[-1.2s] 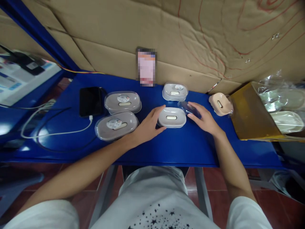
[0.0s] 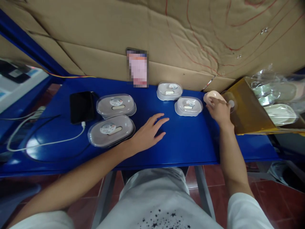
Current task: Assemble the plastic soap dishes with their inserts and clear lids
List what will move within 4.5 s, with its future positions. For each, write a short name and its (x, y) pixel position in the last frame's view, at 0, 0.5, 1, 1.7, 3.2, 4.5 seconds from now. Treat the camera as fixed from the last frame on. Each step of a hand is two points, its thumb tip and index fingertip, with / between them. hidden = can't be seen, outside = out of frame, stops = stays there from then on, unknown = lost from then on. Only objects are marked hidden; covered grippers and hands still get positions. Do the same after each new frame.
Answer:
peach slotted soap dish insert: (214, 99) (205, 94) (169, 127) (170, 122) (171, 126) (173, 130)
cream soap dish base: hidden hidden (203, 100) (196, 135) (172, 135) (173, 141)
clear lid with sticker: (230, 103) (230, 103) (230, 103) (230, 103) (218, 105) (194, 122)
left hand: (164, 132)/(169, 120) (168, 136)/(170, 115) (164, 139)/(169, 127) (166, 135)/(168, 124) (165, 135)/(169, 124) (167, 139)/(170, 122)
right hand: (208, 104)/(210, 98) (205, 105)/(204, 96) (208, 101)/(202, 96) (204, 147)/(202, 145) (212, 114)/(216, 104) (194, 131)/(195, 119)

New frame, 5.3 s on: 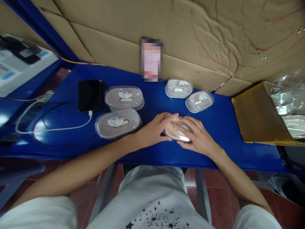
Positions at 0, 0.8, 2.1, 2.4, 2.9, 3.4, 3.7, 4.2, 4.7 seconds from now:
gray slotted soap dish insert: (199, 102) (199, 104) (207, 106) (208, 108) (242, 102) stops
clear lid with sticker: (201, 99) (202, 100) (232, 112) stops
peach slotted soap dish insert: (178, 129) (182, 129) (193, 120) (192, 120) (198, 119) (206, 113) (209, 114) (214, 118) (214, 118)
clear lid with sticker: (181, 128) (184, 127) (183, 104) stops
left hand: (171, 140)/(178, 114) (171, 138)/(179, 118) (185, 124)/(187, 116) (187, 129)/(185, 125) (188, 119)/(189, 118) (186, 122)/(186, 111) (188, 132)/(191, 121) (186, 129)/(187, 123) (183, 128)/(186, 119)
right hand: (180, 140)/(175, 125) (198, 114)/(200, 99) (200, 113)/(200, 106) (205, 111)/(203, 104) (201, 118)/(197, 106) (197, 117)/(200, 107) (200, 115)/(205, 98) (190, 120)/(182, 110) (182, 119)/(179, 114)

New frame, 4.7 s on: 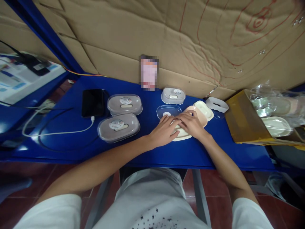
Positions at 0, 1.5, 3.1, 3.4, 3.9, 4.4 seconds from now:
cream soap dish base: (182, 132) (191, 138) (202, 140) stops
gray slotted soap dish insert: (173, 97) (172, 104) (193, 101) stops
cream soap dish base: hidden hidden (208, 103) (211, 108) stops
gray slotted soap dish insert: (119, 128) (119, 128) (125, 129) (155, 136) (160, 135) (167, 128)
clear lid with sticker: (117, 125) (117, 125) (122, 127) (155, 132) (177, 113) (222, 104)
left hand: (178, 131)/(181, 123) (183, 147)/(185, 142) (125, 138)/(122, 122) (150, 145)/(150, 127) (156, 147)/(148, 122) (165, 140)/(160, 115)
right hand: (178, 122)/(174, 118) (172, 109)/(171, 103) (205, 110)/(209, 99) (169, 145)/(163, 124) (183, 126)/(183, 110) (189, 122)/(187, 111)

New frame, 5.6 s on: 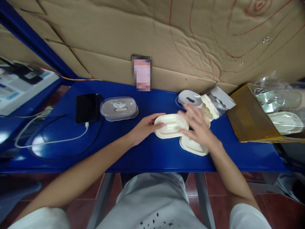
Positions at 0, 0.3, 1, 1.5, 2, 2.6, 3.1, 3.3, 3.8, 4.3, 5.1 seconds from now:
cream soap dish base: (171, 125) (169, 127) (223, 132) stops
gray slotted soap dish insert: (119, 109) (119, 109) (151, 124) (168, 121) (164, 122) (164, 126) (167, 124) (168, 126) (232, 118) (229, 109) (229, 109)
clear lid with sticker: (119, 105) (119, 105) (151, 120) (168, 117) (243, 126) (228, 125) (228, 125) (228, 125) hidden hidden hidden
cream soap dish base: hidden hidden hidden hidden hidden hidden (157, 136) (154, 134) (164, 132) (173, 137) (220, 134)
left hand: (166, 124)/(166, 114) (165, 121)/(167, 112) (150, 133)/(152, 116) (161, 132)/(160, 106) (162, 134)/(161, 109) (164, 140)/(162, 108) (165, 140)/(164, 108) (166, 141)/(167, 111) (165, 141)/(167, 128) (167, 147)/(172, 133) (167, 147)/(174, 141)
right hand: (184, 126)/(181, 113) (172, 141)/(166, 131) (177, 128)/(177, 110) (175, 128)/(170, 113) (236, 135)/(256, 126) (170, 141)/(166, 130) (175, 136)/(171, 126) (175, 140)/(171, 128) (226, 128)/(230, 119) (192, 150)/(195, 135) (207, 148)/(205, 139)

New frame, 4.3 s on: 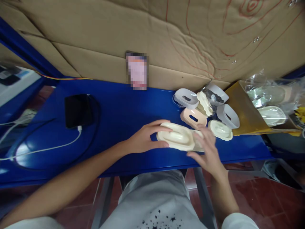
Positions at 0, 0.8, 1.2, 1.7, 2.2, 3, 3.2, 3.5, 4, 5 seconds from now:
peach slotted soap dish insert: (193, 118) (193, 118) (193, 118) (181, 115) (161, 123) (163, 131) (163, 131) (163, 129) (163, 125) (124, 117)
cream soap dish base: (198, 142) (198, 142) (168, 136) (162, 127) (160, 131) hidden hidden hidden hidden hidden
gray slotted soap dish insert: (186, 98) (186, 98) (186, 98) (186, 98) (186, 98) (186, 98) (186, 98) (186, 98) (186, 98) (179, 102)
clear lid with sticker: (177, 101) (177, 101) (177, 101) (177, 101) (177, 101) (178, 102) (179, 103) (176, 108) (164, 121) (123, 115)
cream soap dish base: (176, 136) (218, 130) (220, 142) stops
left hand: (169, 146)/(172, 131) (168, 146)/(174, 140) (163, 147)/(167, 133) (156, 138)/(158, 120) (158, 139)/(163, 117) (156, 143)/(164, 119) (156, 143)/(164, 118) (159, 145)/(161, 108) (158, 135)/(162, 113) (126, 124)/(112, 116)
right hand: (191, 147)/(195, 132) (204, 144)/(202, 135) (180, 136)/(174, 127) (179, 126)/(176, 118) (163, 135)/(156, 129) (178, 113)/(178, 103) (181, 109)/(180, 108) (191, 105)/(189, 109) (177, 121)/(172, 112) (176, 125)/(175, 109)

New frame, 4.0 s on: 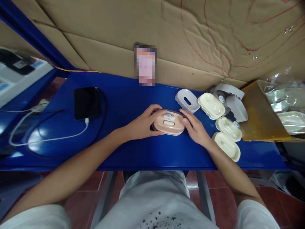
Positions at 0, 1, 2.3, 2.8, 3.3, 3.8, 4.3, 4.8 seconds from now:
peach slotted soap dish insert: (169, 123) (130, 112) (112, 95) stops
gray slotted soap dish insert: (187, 101) (188, 101) (169, 118) (162, 108) (162, 103) (172, 118) (176, 118) (168, 118)
cream soap dish base: (211, 105) (211, 105) (201, 102) (186, 110) (182, 113) (177, 128) (177, 128) hidden
clear lid with sticker: (170, 120) (128, 110) (111, 90) stops
clear lid with sticker: hidden hidden (210, 98) (198, 108) (177, 97) stops
left hand: (163, 133)/(168, 111) (131, 120)/(118, 110) (168, 128)/(169, 124) (163, 116)/(163, 114) (161, 113)/(163, 109) (170, 128)/(172, 125) (167, 129)/(174, 119) (163, 128)/(163, 123)
right hand: (184, 121)/(179, 110) (182, 124)/(182, 107) (201, 112)/(199, 102) (197, 114)/(198, 103) (184, 122)/(177, 119) (183, 130)/(181, 112) (185, 130)/(181, 119) (183, 114)/(182, 103)

